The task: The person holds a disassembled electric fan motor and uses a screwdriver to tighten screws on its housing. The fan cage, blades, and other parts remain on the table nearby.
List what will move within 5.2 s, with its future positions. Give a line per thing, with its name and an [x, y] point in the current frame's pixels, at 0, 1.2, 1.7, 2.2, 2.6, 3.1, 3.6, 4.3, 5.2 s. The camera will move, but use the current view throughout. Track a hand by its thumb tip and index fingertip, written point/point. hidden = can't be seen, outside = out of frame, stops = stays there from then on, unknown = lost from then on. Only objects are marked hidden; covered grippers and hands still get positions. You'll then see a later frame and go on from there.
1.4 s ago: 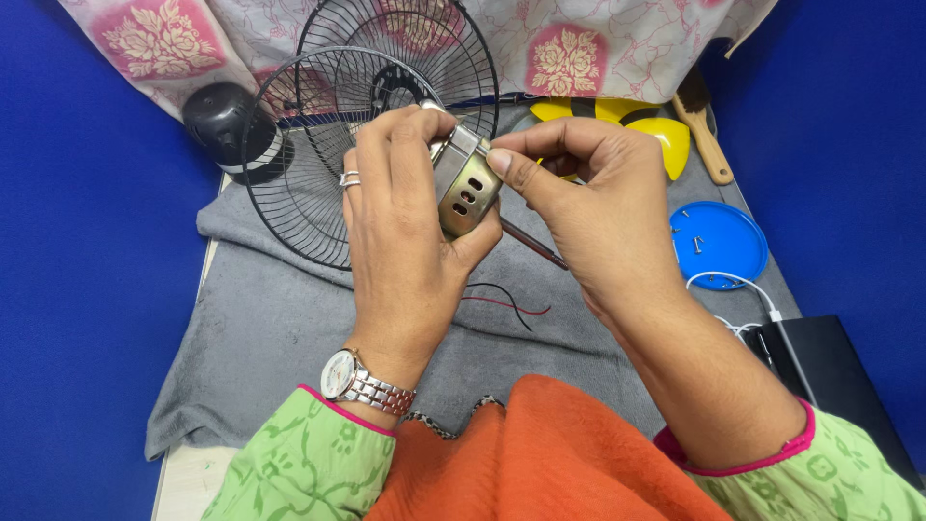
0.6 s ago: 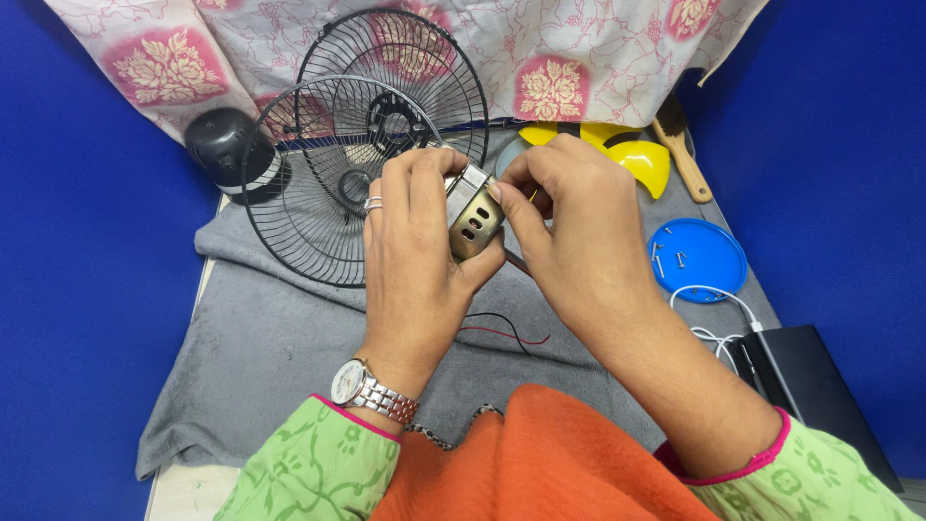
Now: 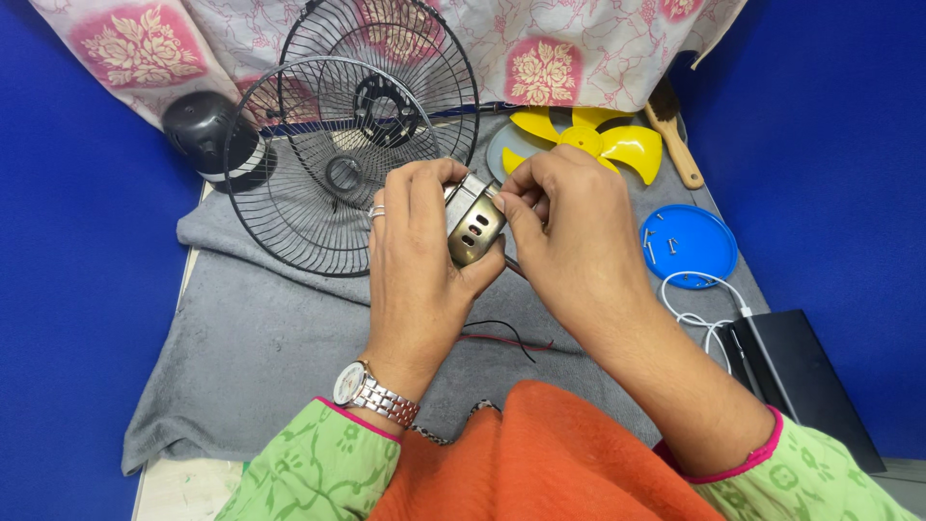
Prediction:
metal fan motor: [467, 221] [468, 220] [469, 221] [467, 223] [471, 222] [459, 221] [460, 216] [440, 240] [440, 252]
left hand: [492, 246]/[456, 168] [495, 247]/[457, 171] [495, 248]/[459, 170] [493, 249]/[458, 174] [497, 247]/[459, 172] [497, 243]/[451, 172] [492, 237]/[444, 169] [467, 253]/[424, 205] [465, 269]/[424, 221]
right hand: [504, 202]/[518, 196] [506, 208]/[511, 205] [502, 206]/[508, 198] [502, 209]/[507, 200] [504, 205]/[518, 197] [511, 241]/[498, 175] [497, 199]/[497, 176] [568, 213]/[566, 208] [521, 278]/[532, 230]

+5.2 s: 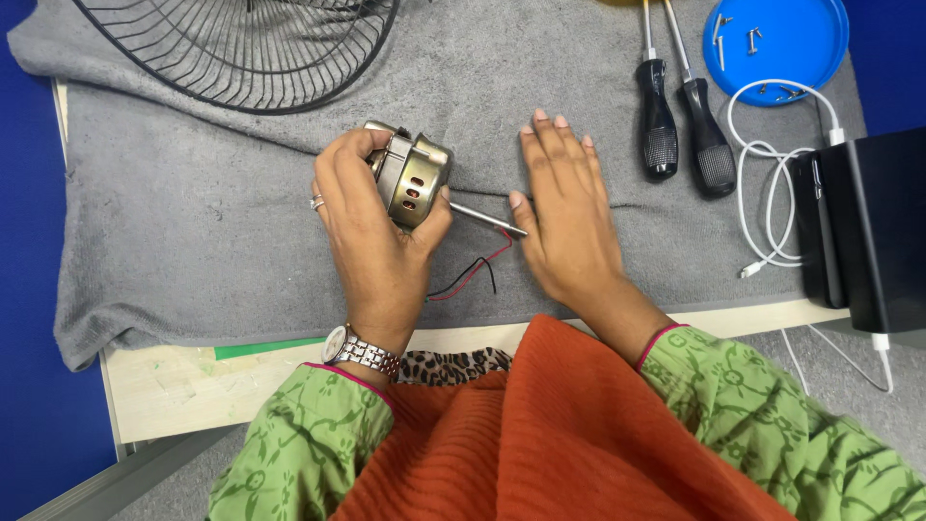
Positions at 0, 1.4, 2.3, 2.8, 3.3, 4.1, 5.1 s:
metal fan motor: [408, 177] [437, 219] [408, 25] outside outside [460, 189] [478, 186]
left hand: [443, 194]/[380, 136] [464, 235]/[413, 179] [483, 88]/outside [455, 83]/outside [445, 97]/outside [487, 212]/[446, 144] [502, 195]/[462, 154]
right hand: [516, 195]/[528, 129] [568, 197]/[558, 189] outside outside outside [489, 163]/[498, 159] [502, 178]/[509, 175]

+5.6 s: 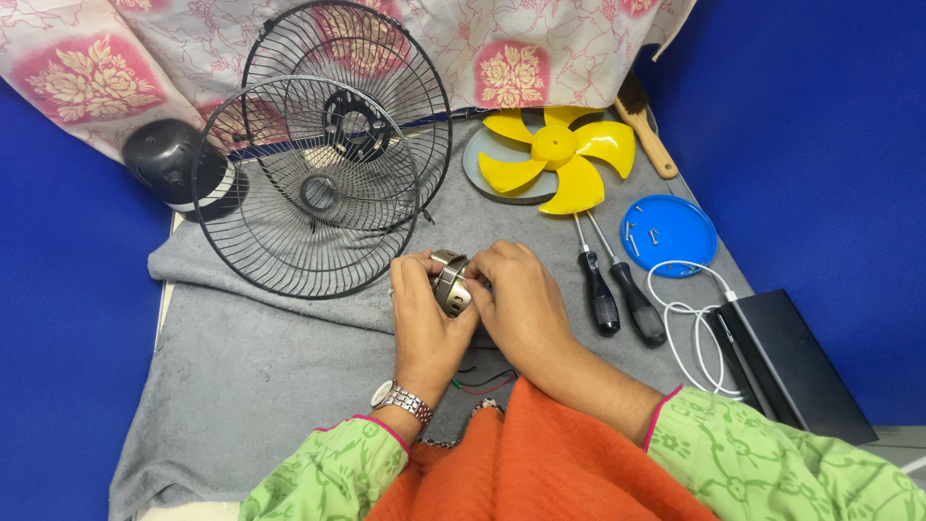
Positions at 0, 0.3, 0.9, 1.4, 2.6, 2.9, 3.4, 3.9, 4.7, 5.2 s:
right hand: [470, 283]/[477, 277] [470, 283]/[477, 273] [480, 303]/[467, 274] [474, 305]/[463, 272] [467, 280]/[477, 273] [467, 280]/[474, 273] [466, 283]/[469, 273] [468, 285]/[471, 277] [471, 281]/[462, 257] [461, 282]/[447, 260]

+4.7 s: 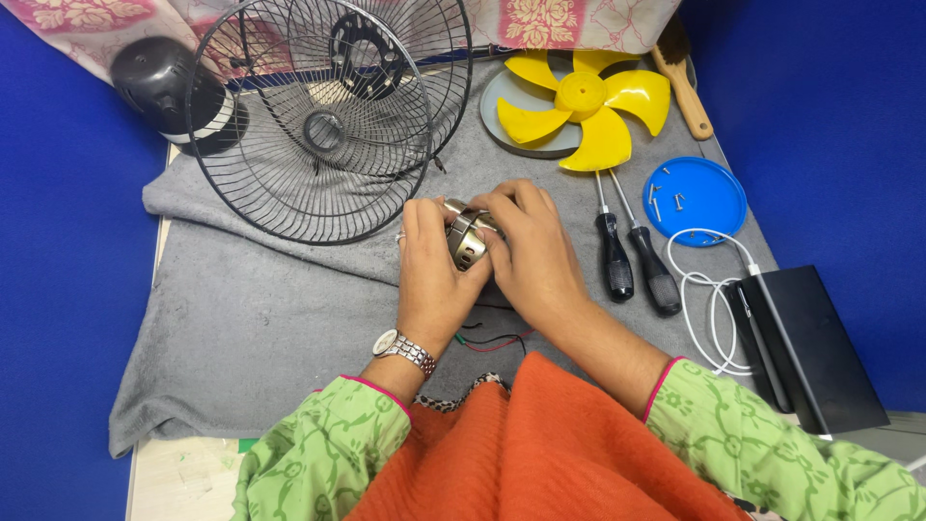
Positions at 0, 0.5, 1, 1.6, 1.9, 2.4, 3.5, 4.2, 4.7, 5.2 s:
metal fan motor: [464, 236] [458, 237] [458, 232] [459, 233] [459, 233] [458, 232] [459, 235] [467, 212] [454, 199] [459, 200]
left hand: [493, 245]/[450, 208] [490, 243]/[445, 214] [487, 243]/[444, 214] [491, 245]/[446, 217] [489, 244]/[446, 216] [490, 244]/[447, 216] [490, 244]/[447, 216] [500, 231]/[457, 196] [488, 213]/[434, 183] [496, 216]/[442, 183]
right hand: [486, 233]/[479, 207] [475, 233]/[462, 209] [480, 233]/[478, 208] [495, 263]/[487, 223] [498, 263]/[485, 222] [499, 261]/[482, 219] [484, 237]/[491, 227] [493, 207]/[486, 189] [490, 195]/[490, 182] [484, 195]/[484, 184]

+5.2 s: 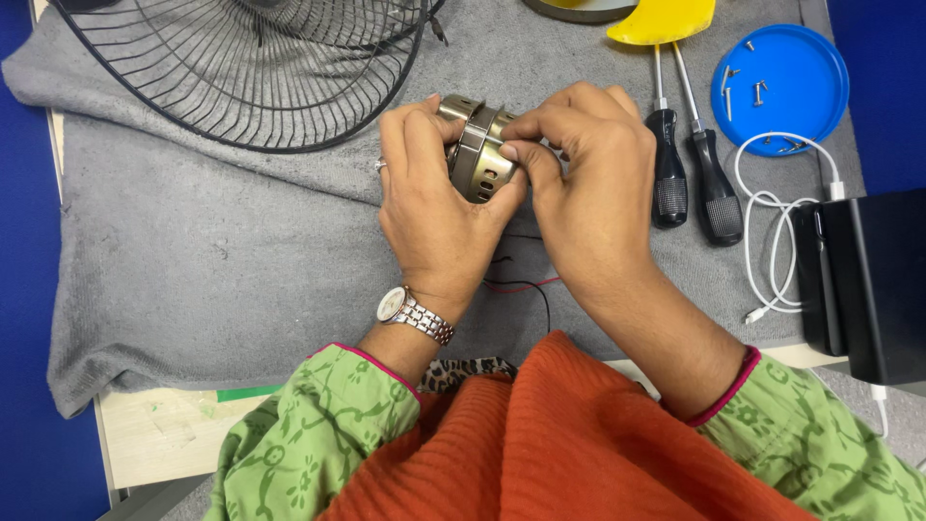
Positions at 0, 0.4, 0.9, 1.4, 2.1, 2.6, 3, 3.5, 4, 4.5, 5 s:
right hand: [511, 145]/[512, 131] [507, 147]/[523, 134] [512, 147]/[519, 141] [505, 154]/[518, 139] [514, 158]/[523, 133] [529, 170]/[508, 136] [539, 172]/[513, 132] [543, 177]/[509, 142] [548, 177]/[508, 139] [550, 183]/[511, 138] [550, 186]/[511, 143]

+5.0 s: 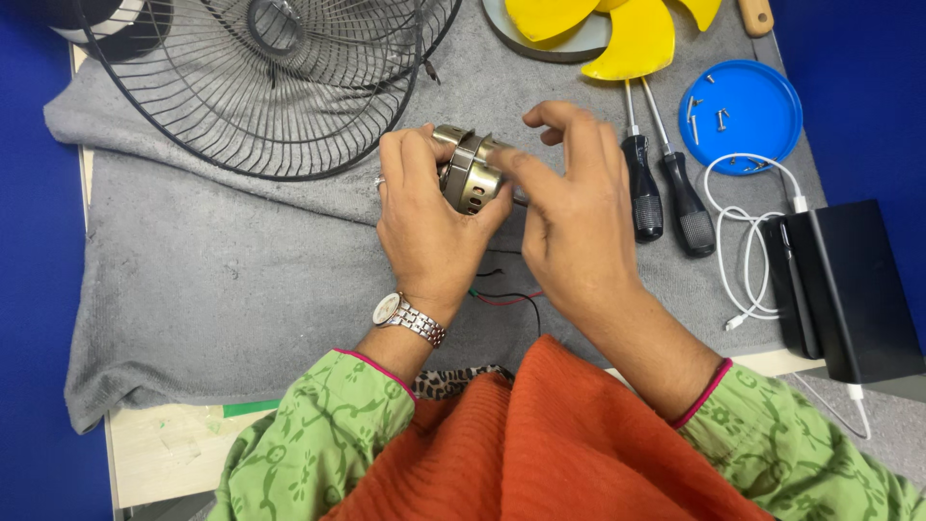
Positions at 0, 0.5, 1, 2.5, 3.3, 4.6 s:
metal fan motor: [467, 169] [468, 179] [475, 189] stops
left hand: [507, 188]/[443, 150] [506, 198]/[448, 159] [510, 205]/[457, 168] [507, 207]/[454, 171] stops
right hand: [538, 196]/[499, 156] [527, 203]/[497, 165] [537, 215]/[501, 176] [532, 223]/[497, 173] [528, 221]/[494, 184] [531, 221]/[495, 175]

